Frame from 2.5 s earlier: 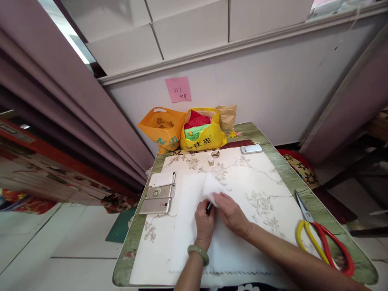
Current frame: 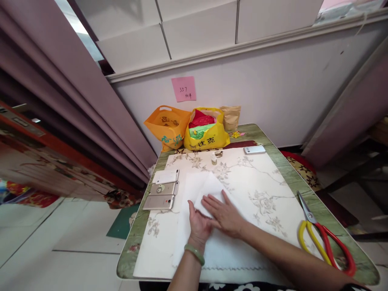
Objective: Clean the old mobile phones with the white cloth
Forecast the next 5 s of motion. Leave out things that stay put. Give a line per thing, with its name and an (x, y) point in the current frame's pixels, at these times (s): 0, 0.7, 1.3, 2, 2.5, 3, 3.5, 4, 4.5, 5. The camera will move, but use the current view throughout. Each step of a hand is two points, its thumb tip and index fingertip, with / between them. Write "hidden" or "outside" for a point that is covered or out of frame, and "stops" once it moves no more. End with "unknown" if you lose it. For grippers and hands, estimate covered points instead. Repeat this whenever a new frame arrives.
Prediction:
small black mobile phone: hidden (212, 198) (219, 201) (216, 203) (213, 205) (214, 203) (216, 201) (217, 200) (214, 204) (211, 207)
white cloth with zigzag edge: (222, 228) (226, 225) (229, 224) (225, 228) (226, 226) (226, 225) (227, 226) (228, 225) (227, 227) (224, 228)
left hand: (193, 200)/(206, 194) (201, 200)/(209, 194) (218, 208)/(207, 192) (198, 201)/(207, 195) stops
right hand: (210, 218)/(206, 197) (226, 195)/(222, 187) (244, 181)/(241, 186) (215, 218)/(213, 196) (215, 210)/(213, 191) (217, 205)/(215, 191) (220, 216)/(220, 194) (234, 189)/(232, 185) (230, 187)/(225, 180) (212, 218)/(211, 194)

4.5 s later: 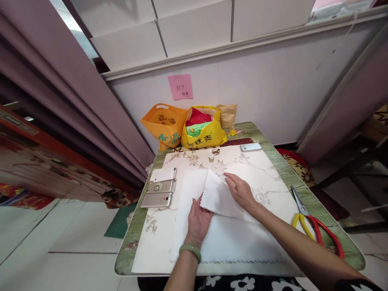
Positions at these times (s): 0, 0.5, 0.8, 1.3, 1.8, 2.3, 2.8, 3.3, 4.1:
right hand: (225, 183)/(221, 177) (208, 213)/(207, 190) (209, 216)/(208, 192) (210, 212)/(204, 194) (205, 226)/(201, 200) (209, 209)/(211, 188) (211, 209)/(212, 187) (211, 210)/(211, 188) (207, 225)/(204, 198)

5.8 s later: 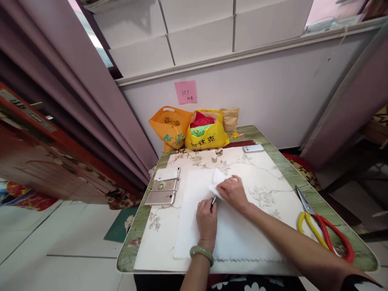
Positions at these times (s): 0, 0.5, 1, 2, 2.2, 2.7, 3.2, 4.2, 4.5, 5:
small black mobile phone: (214, 200) (219, 195) (219, 196) (212, 202) (209, 209) (214, 195) (207, 192) (223, 198) (222, 191) (222, 189)
left hand: (214, 205)/(216, 202) (217, 204)/(208, 195) (214, 206)/(213, 200) (210, 207)/(211, 208) (209, 208)/(210, 208) (211, 206)/(211, 206) (207, 202)/(203, 200) (227, 192)/(226, 197) (225, 188)/(224, 193) (225, 187)/(224, 193)
right hand: (218, 187)/(219, 190) (236, 176)/(234, 179) (236, 177)/(235, 179) (217, 191)/(214, 191) (216, 193)/(213, 194) (226, 181)/(224, 183) (230, 179)/(228, 178) (223, 178)/(224, 186) (224, 175)/(226, 185) (225, 175)/(224, 183)

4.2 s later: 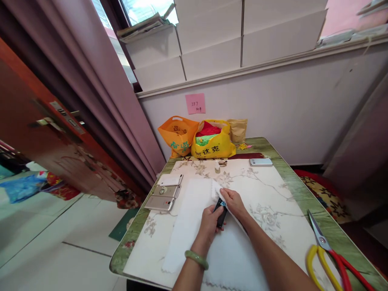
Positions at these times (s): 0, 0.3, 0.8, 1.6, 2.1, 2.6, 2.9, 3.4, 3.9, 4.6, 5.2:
small black mobile phone: (220, 212) (220, 205) (220, 202) (218, 209) (222, 206) (218, 186) (214, 181) (220, 203) (218, 205) (211, 205) (213, 210)
left hand: (224, 206)/(223, 211) (222, 202)/(222, 206) (222, 200)/(222, 207) (221, 211)/(222, 217) (221, 194)/(219, 203) (214, 179)/(216, 188) (208, 176)/(212, 183) (225, 210)/(220, 210) (219, 200)/(221, 207) (207, 200)/(215, 202) (203, 200)/(217, 207)
right hand: (222, 190)/(223, 200) (223, 187)/(225, 198) (225, 187)/(223, 196) (222, 194)/(222, 203) (227, 189)/(225, 197) (225, 189)/(222, 198) (225, 189)/(224, 197) (227, 188)/(230, 197) (223, 191)/(224, 200) (225, 192)/(223, 195) (217, 198)/(217, 197)

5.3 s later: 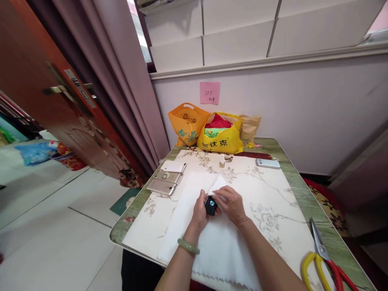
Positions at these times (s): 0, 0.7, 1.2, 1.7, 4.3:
right hand: (217, 194)/(215, 192) (241, 181)/(234, 184) (236, 181)/(229, 184) (218, 192)/(219, 192) (215, 197)/(217, 198)

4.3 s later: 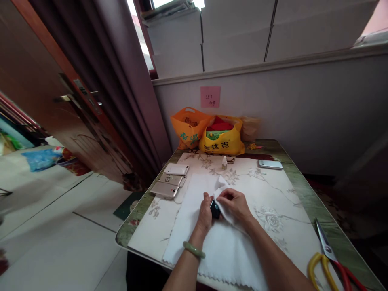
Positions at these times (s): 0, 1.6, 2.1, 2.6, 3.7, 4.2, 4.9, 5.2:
small black mobile phone: hidden (215, 210) (216, 209) (216, 200) (212, 210) (212, 210) (211, 209) (214, 203)
right hand: (219, 199)/(220, 199) (218, 203)/(217, 202) (221, 197)/(223, 197) (231, 186)/(231, 188) (210, 223)/(213, 198) (210, 232)/(211, 202) (210, 224)/(210, 198) (212, 219)/(214, 195)

